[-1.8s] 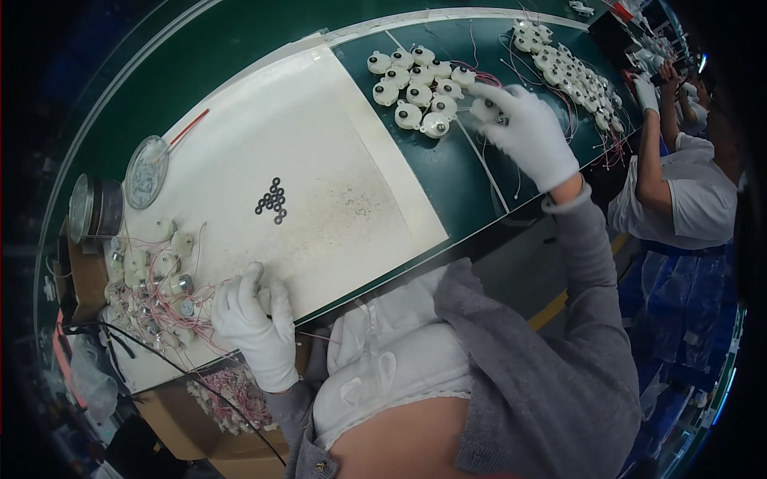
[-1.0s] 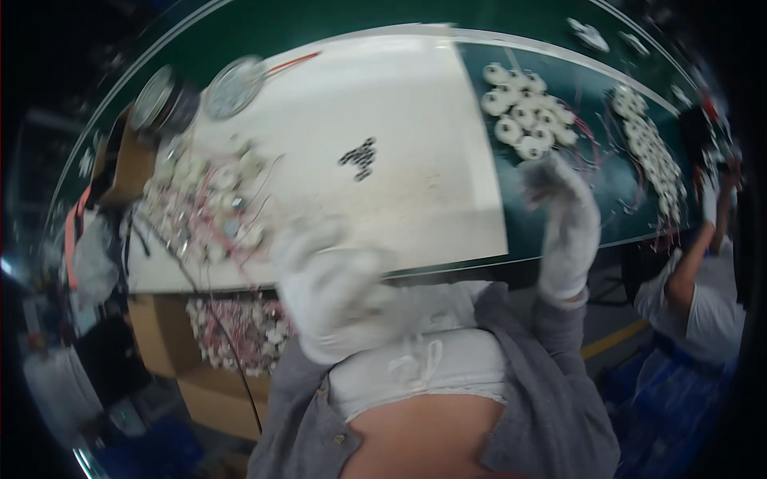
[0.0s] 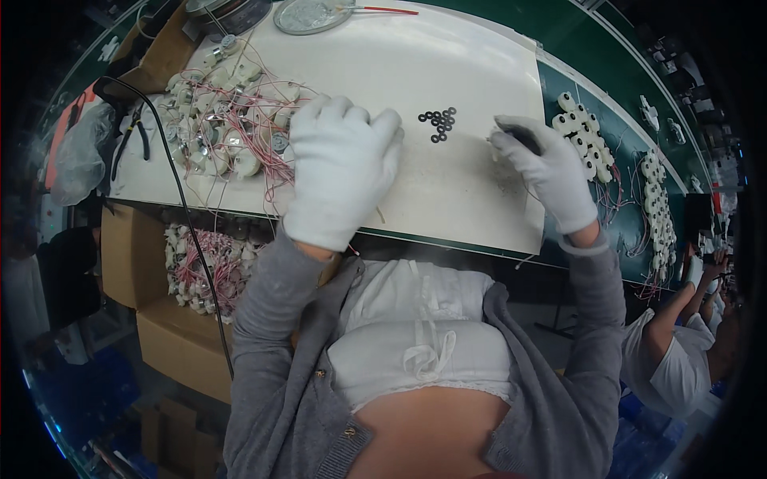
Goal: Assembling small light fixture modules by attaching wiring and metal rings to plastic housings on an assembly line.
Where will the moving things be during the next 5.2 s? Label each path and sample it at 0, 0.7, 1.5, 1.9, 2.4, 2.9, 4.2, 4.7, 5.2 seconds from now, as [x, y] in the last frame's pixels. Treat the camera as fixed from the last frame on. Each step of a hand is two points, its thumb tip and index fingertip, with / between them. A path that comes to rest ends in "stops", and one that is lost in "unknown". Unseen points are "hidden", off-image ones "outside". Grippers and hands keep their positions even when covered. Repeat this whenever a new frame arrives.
white round module with wires: [507, 146] [470, 112] [500, 154] [520, 185] [539, 201] [600, 187] hidden hidden hidden
white round module with wires: hidden hidden hidden hidden [408, 191] [401, 190] [495, 171] [488, 142] [495, 156]
left hand: [386, 134]/[383, 126] [416, 170]/[411, 138] [434, 204]/[437, 173] [424, 205]/[433, 174] [407, 202]/[422, 173] [408, 196]/[418, 169] [383, 158]/[378, 136] [408, 168]/[403, 132] [397, 177]/[395, 143]
right hand: [499, 135]/[498, 123] [476, 111]/[463, 90] [510, 166]/[494, 145] [533, 233]/[525, 213] [524, 209]/[537, 184] [593, 199]/[598, 181] [495, 175]/[489, 154] [488, 137]/[488, 124] [474, 156]/[498, 148]

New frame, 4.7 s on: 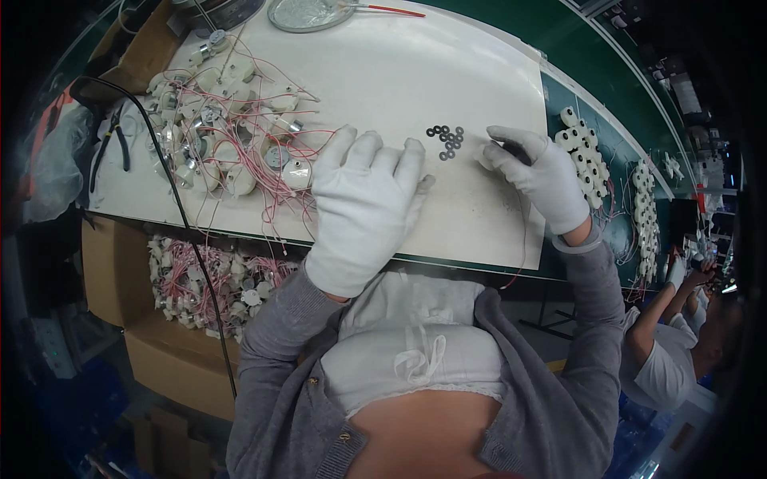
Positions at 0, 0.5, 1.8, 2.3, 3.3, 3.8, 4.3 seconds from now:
white round module with wires: [491, 156] [497, 170] [480, 138] [505, 191] [536, 256] [536, 253] [576, 208]
left hand: [412, 183]/[410, 146] [402, 193]/[402, 159] [403, 193]/[401, 162] [401, 193]/[400, 163] [384, 187]/[389, 158] stops
right hand: [493, 152]/[492, 137] [478, 171]/[500, 161] [491, 144]/[474, 125] [513, 199]/[505, 188] [542, 273]/[555, 263] [530, 266]/[541, 238] [566, 220]/[575, 212]

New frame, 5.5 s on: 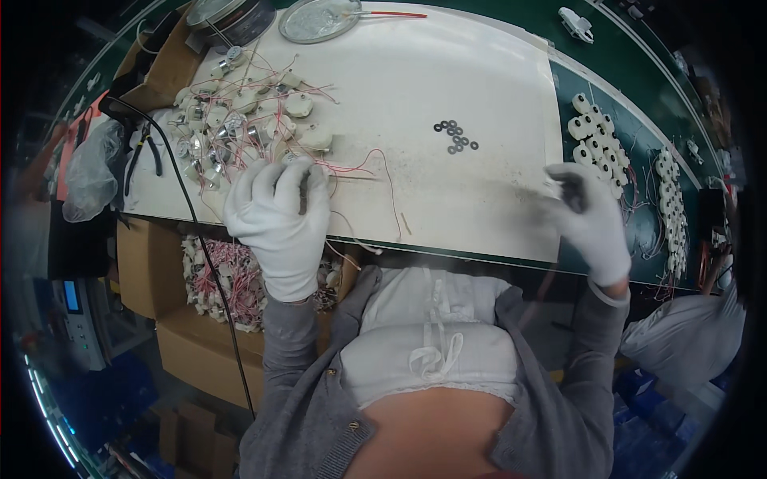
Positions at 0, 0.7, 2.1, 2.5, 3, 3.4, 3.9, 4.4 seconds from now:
white round module with wires: [549, 192] [497, 146] [538, 212] [533, 217] [580, 221] [601, 211] [615, 207] [615, 207]
white round module with wires: hidden hidden hidden [383, 197] [345, 210] [345, 195] [363, 236] [540, 228]
left hand: [315, 172]/[307, 158] [352, 181]/[340, 150] [388, 193]/[375, 156] [392, 204]/[389, 156] [362, 214]/[350, 170] [356, 201]/[336, 151] [398, 236]/[359, 191] [447, 211]/[433, 155]
right hand: [542, 202]/[549, 168] [502, 154]/[490, 127] [565, 209]/[568, 198] [521, 223]/[539, 209] [573, 231]/[588, 199] [600, 227]/[610, 210] [572, 260]/[582, 222] [584, 246]/[531, 166]

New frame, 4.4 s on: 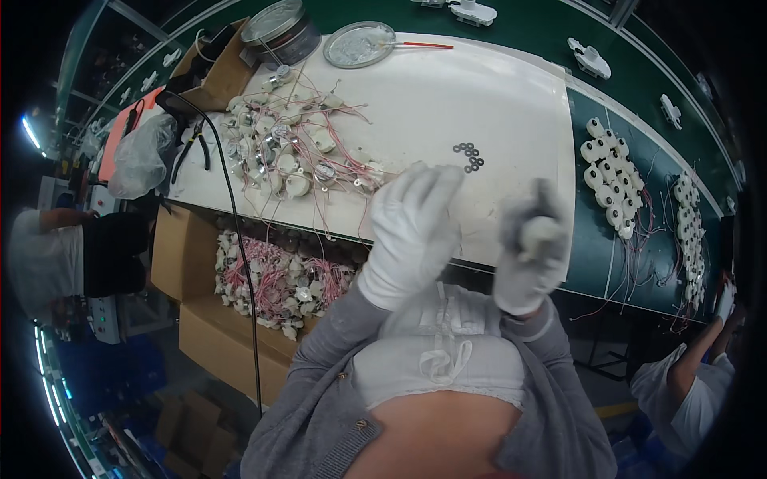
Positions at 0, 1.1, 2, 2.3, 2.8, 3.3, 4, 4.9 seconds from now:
white round module with wires: [541, 236] [510, 167] [503, 178] [528, 215] [540, 214] [548, 223] [632, 224] hidden
white round module with wires: hidden hidden hidden hidden hidden hidden [276, 175] [419, 221]
left hand: [461, 222]/[450, 170] [420, 185]/[409, 161] [426, 219]/[434, 190] [384, 204]/[376, 170] [415, 209]/[414, 183] [412, 218]/[418, 180] [269, 178]/[257, 132] [382, 224]/[396, 211]
right hand: [582, 253]/[534, 180] [510, 172]/[504, 149] [513, 183]/[502, 168] [534, 219]/[526, 206] [548, 214]/[546, 212] [533, 233]/[548, 205] [637, 239]/[639, 208] [662, 300]/[677, 273]

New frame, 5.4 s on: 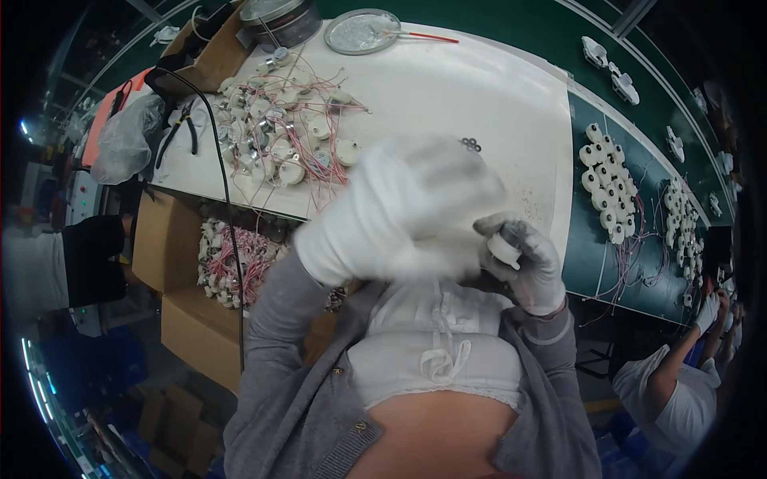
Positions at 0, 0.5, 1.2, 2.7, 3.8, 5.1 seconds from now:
white round module with wires: [505, 249] [535, 200] [511, 171] [531, 210] [635, 228] hidden
white round module with wires: hidden hidden hidden hidden [389, 178] [563, 238]
left hand: [464, 249]/[492, 186] [383, 100]/[366, 96] [421, 181]/[412, 151] [416, 184]/[414, 158] [400, 176]/[395, 151] [317, 69]/[304, 70]
right hand: [525, 220]/[481, 217] [526, 202]/[535, 176] [512, 165]/[501, 151] [538, 236]/[524, 216] [631, 239]/[638, 214] [590, 223]/[565, 200]

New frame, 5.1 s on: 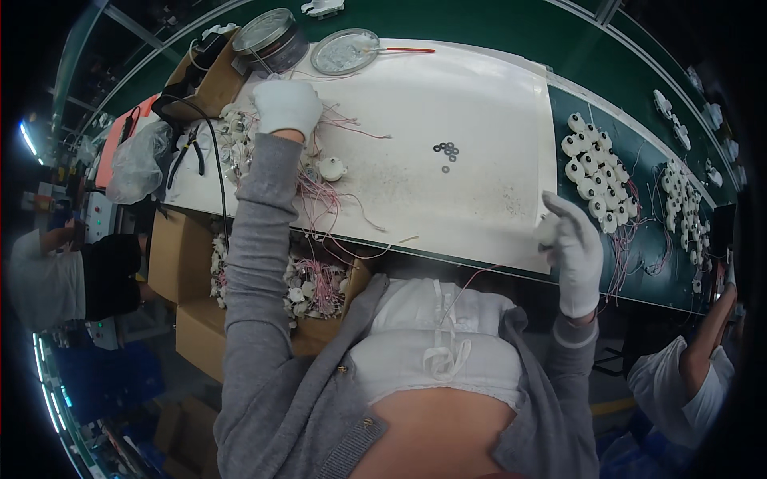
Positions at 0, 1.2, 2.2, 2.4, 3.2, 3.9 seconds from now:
white round module with wires: [549, 232] [473, 171] [505, 208] [523, 209] [662, 216] [619, 186]
white round module with wires: hidden [409, 184] [401, 193] [398, 190] [389, 188] [379, 186]
left hand: [308, 91]/[297, 94] [405, 184]/[403, 159] [396, 194]/[400, 169] [396, 196]/[399, 171] [392, 187]/[388, 165] [382, 185]/[379, 164]
right hand: [573, 214]/[548, 194] [477, 178]/[462, 150] [510, 207]/[503, 194] [541, 209]/[541, 193] [659, 224]/[662, 197] [634, 192]/[626, 174]

